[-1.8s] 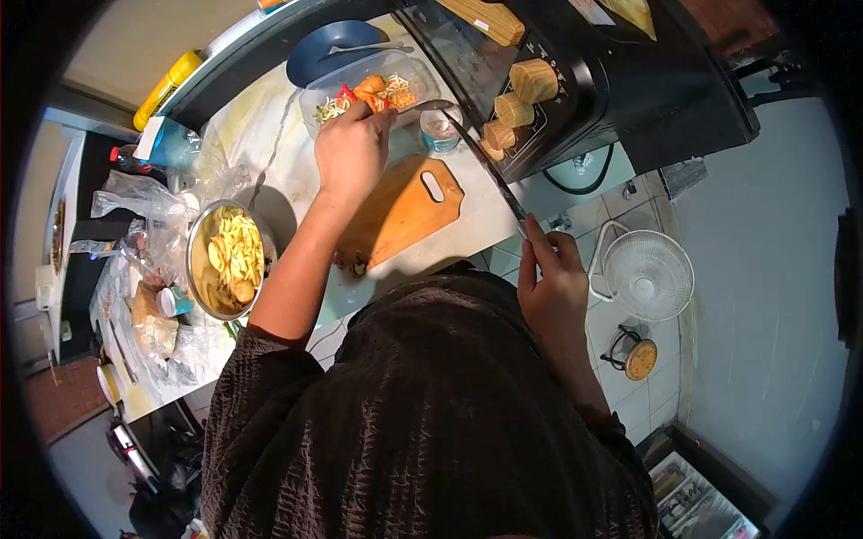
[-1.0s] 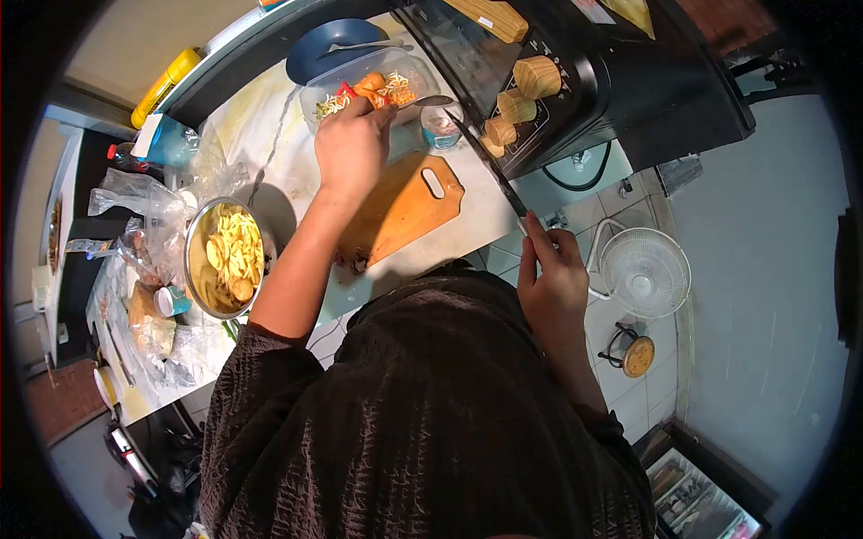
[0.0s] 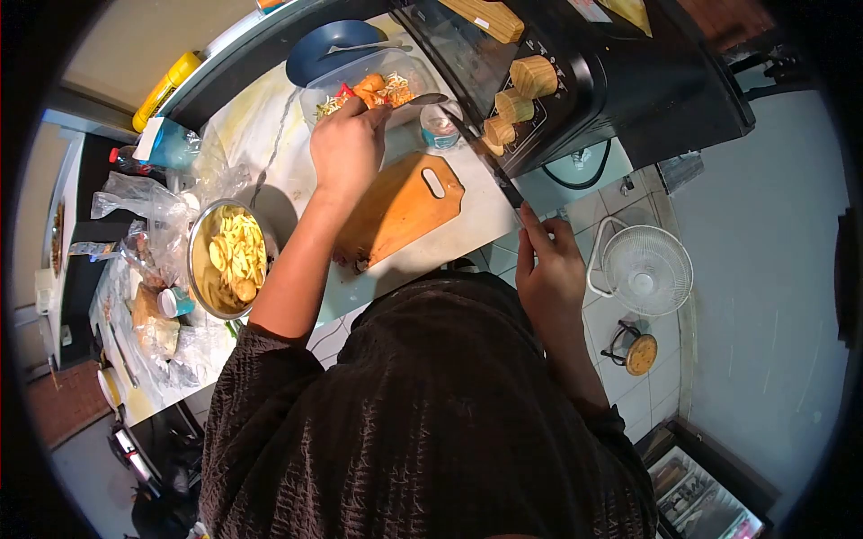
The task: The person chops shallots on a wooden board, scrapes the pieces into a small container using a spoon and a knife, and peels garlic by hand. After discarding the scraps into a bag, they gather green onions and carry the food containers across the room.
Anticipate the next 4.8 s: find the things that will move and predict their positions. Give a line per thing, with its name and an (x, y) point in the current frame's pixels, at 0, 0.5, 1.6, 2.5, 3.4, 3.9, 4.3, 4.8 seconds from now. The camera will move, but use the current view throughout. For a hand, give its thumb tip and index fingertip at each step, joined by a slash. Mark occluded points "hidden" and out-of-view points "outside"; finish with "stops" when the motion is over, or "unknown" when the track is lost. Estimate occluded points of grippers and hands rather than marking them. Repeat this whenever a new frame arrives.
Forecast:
metal spoon: (409, 104) (429, 117) (425, 113) (377, 127) (356, 227) (354, 227) (362, 248) (378, 247)
kitchen knife: (494, 166) (498, 165) (506, 170) (490, 199) (437, 235) (447, 230) (460, 231) (468, 231)
left hand: (381, 115)/(385, 108) (406, 126)/(406, 119) (399, 123)/(402, 118) (355, 144)/(356, 136) (340, 235)/(339, 232) (339, 237)/(337, 231) (350, 258)/(344, 253) (366, 259)/(360, 256)
right hand: (525, 233)/(527, 203) (523, 213)/(524, 187) (532, 227)/(535, 196) (527, 248)/(529, 223) (491, 266)/(482, 247) (502, 263)/(492, 243) (517, 260)/(507, 243) (528, 253)/(515, 238)

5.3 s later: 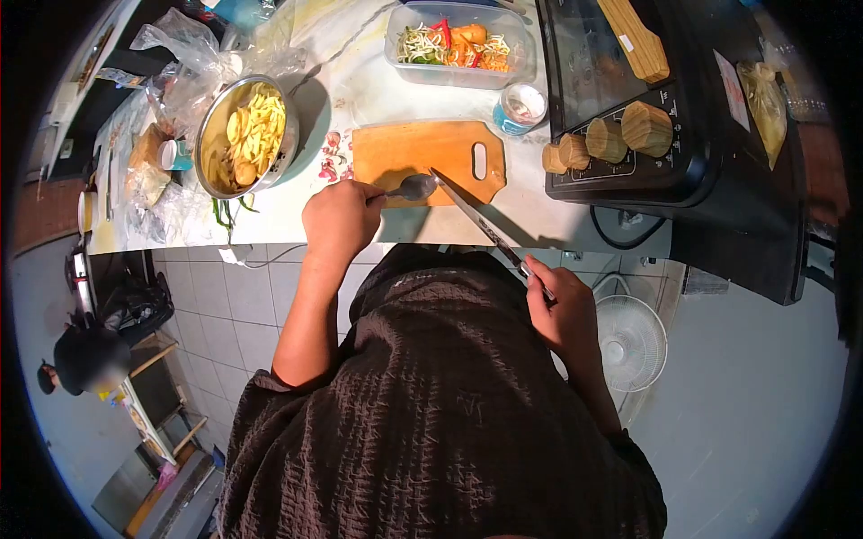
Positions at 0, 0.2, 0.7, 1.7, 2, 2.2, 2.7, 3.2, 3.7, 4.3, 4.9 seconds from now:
metal spoon: (398, 191) (397, 191) (386, 182) (393, 173) (400, 172) (408, 164) (487, 94) (486, 80) (485, 80) (486, 93) (490, 91)
kitchen knife: (487, 228) (485, 226) (482, 215) (484, 220) (477, 224) (492, 217) (537, 205) (545, 194) (548, 195) stops
left hand: (380, 198)/(375, 191) (379, 198)/(374, 192) (366, 188)/(364, 183) (371, 176)/(371, 170) (381, 175)/(380, 167) (387, 167)/(385, 160) (458, 93)/(458, 86) (458, 78)/(459, 73) (461, 81)/(462, 74) (464, 94)/(465, 87) (464, 90)/(467, 82)
right hand: (533, 280)/(529, 257) (536, 275)/(531, 252) (525, 262)/(522, 240) (521, 274)/(521, 253) (513, 283)/(515, 260) (523, 285)/(528, 262) (547, 283)/(559, 258) (550, 268)/(561, 246) (554, 263)/(564, 245) (554, 261)/(565, 242) (556, 268)/(567, 248)

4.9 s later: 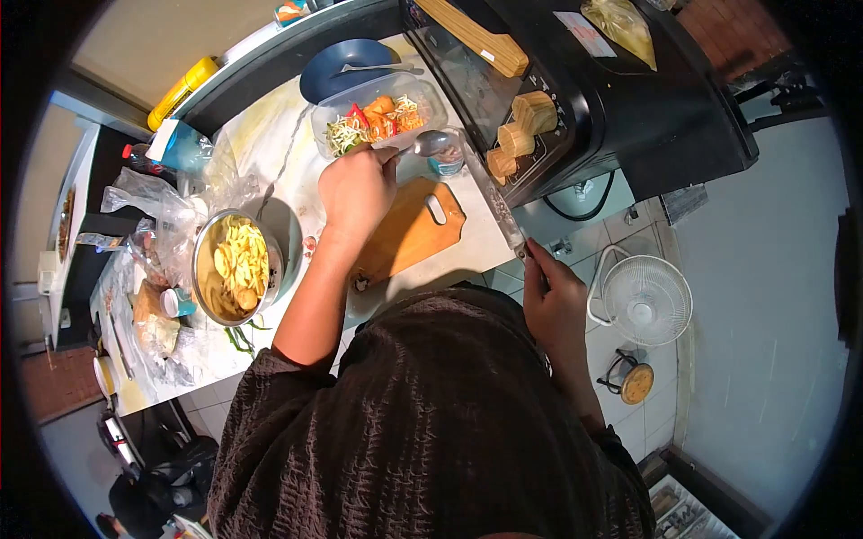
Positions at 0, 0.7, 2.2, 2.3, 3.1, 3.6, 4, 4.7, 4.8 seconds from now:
metal spoon: (413, 148) (409, 147) (342, 225) (342, 241) (363, 232) (350, 247) stops
kitchen knife: (498, 205) (491, 216) (438, 234) (432, 228) (407, 213) (390, 221) (383, 220) (354, 227) (354, 227)
left hand: (392, 158)/(392, 151) (389, 156)/(388, 149) (334, 249)/(329, 249) (340, 264)/(331, 264) (361, 262)/(350, 252) (321, 256)/(313, 222) (319, 249)/(318, 224) (306, 278)/(301, 269) (304, 290)/(300, 281)
right hand: (530, 260)/(531, 239) (523, 264)/(526, 241) (477, 272)/(485, 263) (472, 265)/(480, 255) (452, 242)/(455, 222) (445, 253)/(441, 221) (437, 251)/(444, 220) (388, 245)/(379, 221) (362, 256)/(349, 231)

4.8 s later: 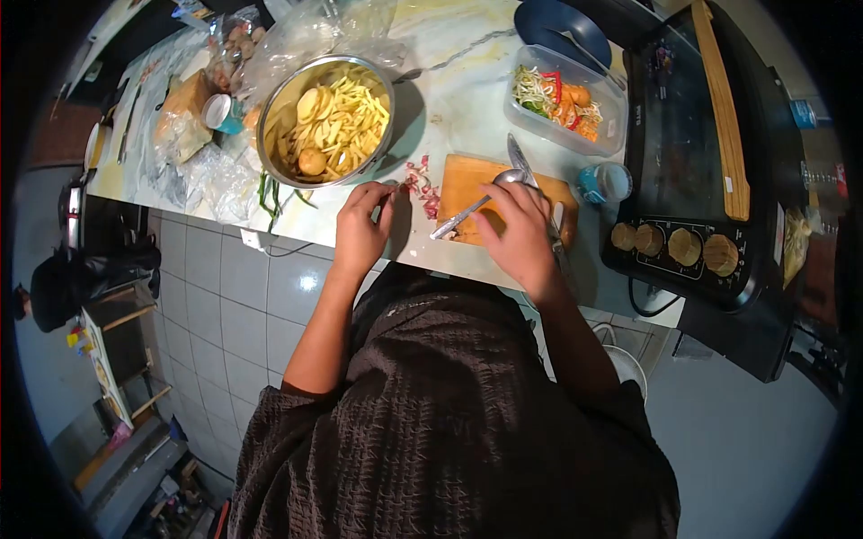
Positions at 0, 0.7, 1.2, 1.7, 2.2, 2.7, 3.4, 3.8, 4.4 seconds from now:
pink shallot peels: (422, 187) (422, 187) (422, 187) (422, 187) (428, 196) (459, 175) (398, 197) (410, 211) (370, 214)
left hand: (390, 199)/(392, 187) (375, 211)/(376, 198) (375, 207)/(369, 188) (373, 197)/(372, 186) (385, 182)/(395, 187) (377, 173)/(377, 186) (390, 173)/(395, 179) (412, 174)/(423, 180) (367, 189)/(364, 202)
right hand: (480, 215)/(488, 183) (411, 180)/(405, 166) (432, 165)/(432, 157) (450, 180)/(450, 171) (429, 187)/(425, 174) (461, 176)/(461, 163) (475, 181)/(475, 167) (418, 210)/(416, 202) (444, 192)/(443, 173)

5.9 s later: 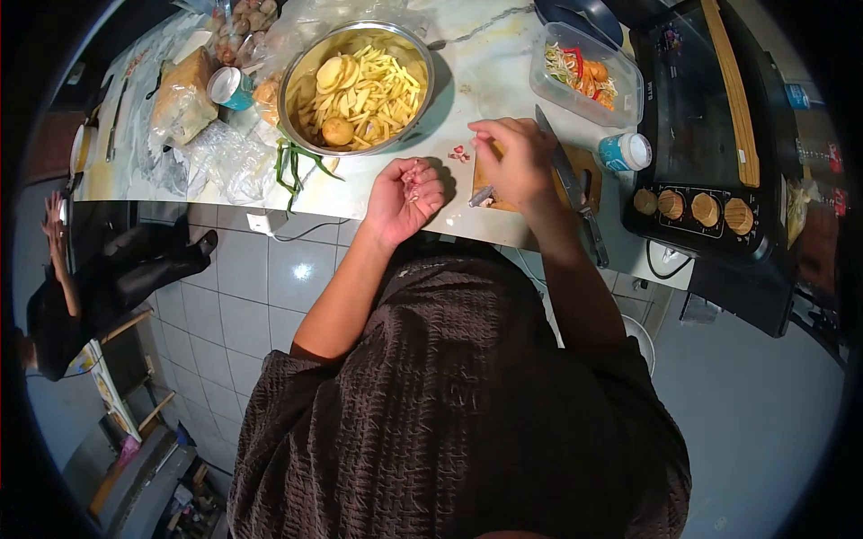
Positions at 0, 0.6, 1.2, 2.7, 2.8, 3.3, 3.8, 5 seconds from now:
pink shallot peels: (411, 186) (351, 216) (328, 224) (374, 216) (372, 220) (376, 224) (410, 201) (320, 218)
left hand: (416, 156)/(409, 169) (342, 185)/(339, 196) (321, 193)/(319, 203) (374, 181)/(367, 195) (372, 184)/(365, 198) (371, 187)/(367, 201) (405, 166)/(410, 176) (313, 189)/(311, 202)
right hand: (473, 137)/(473, 123) (457, 152)/(455, 149) (398, 171)/(404, 170) (463, 150)/(468, 146) (459, 145)/(464, 141) (453, 147)/(455, 144) (425, 182)/(422, 171) (326, 199)/(324, 188)

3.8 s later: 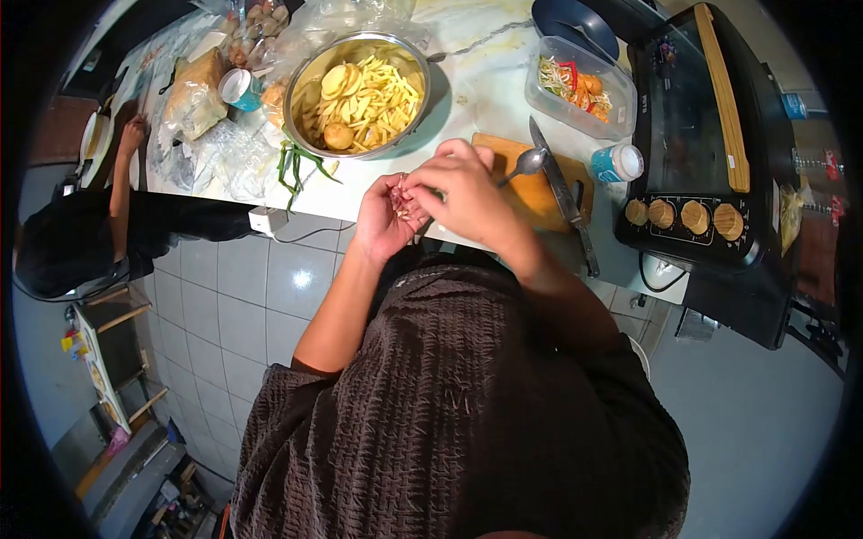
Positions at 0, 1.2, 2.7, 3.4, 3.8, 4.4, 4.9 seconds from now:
pink shallot peels: (402, 203) (317, 217) (248, 244) (422, 313) (447, 332) (344, 265) hidden
green onion leaves: (291, 167) (291, 167) (311, 171) (428, 299) (467, 320) (339, 243) (369, 244)
left hand: (399, 171)/(403, 180) (312, 189)/(309, 201) (258, 219)/(251, 230) (446, 270)/(454, 286) (484, 303)/(486, 317) (362, 217)/(359, 228) (387, 226)/(392, 237)
right hand: (416, 185)/(414, 175) (322, 197)/(321, 186) (318, 184)/(326, 177) (445, 326)/(455, 313) (470, 351)/(481, 342) (410, 236)/(415, 220) (388, 273)/(394, 270)

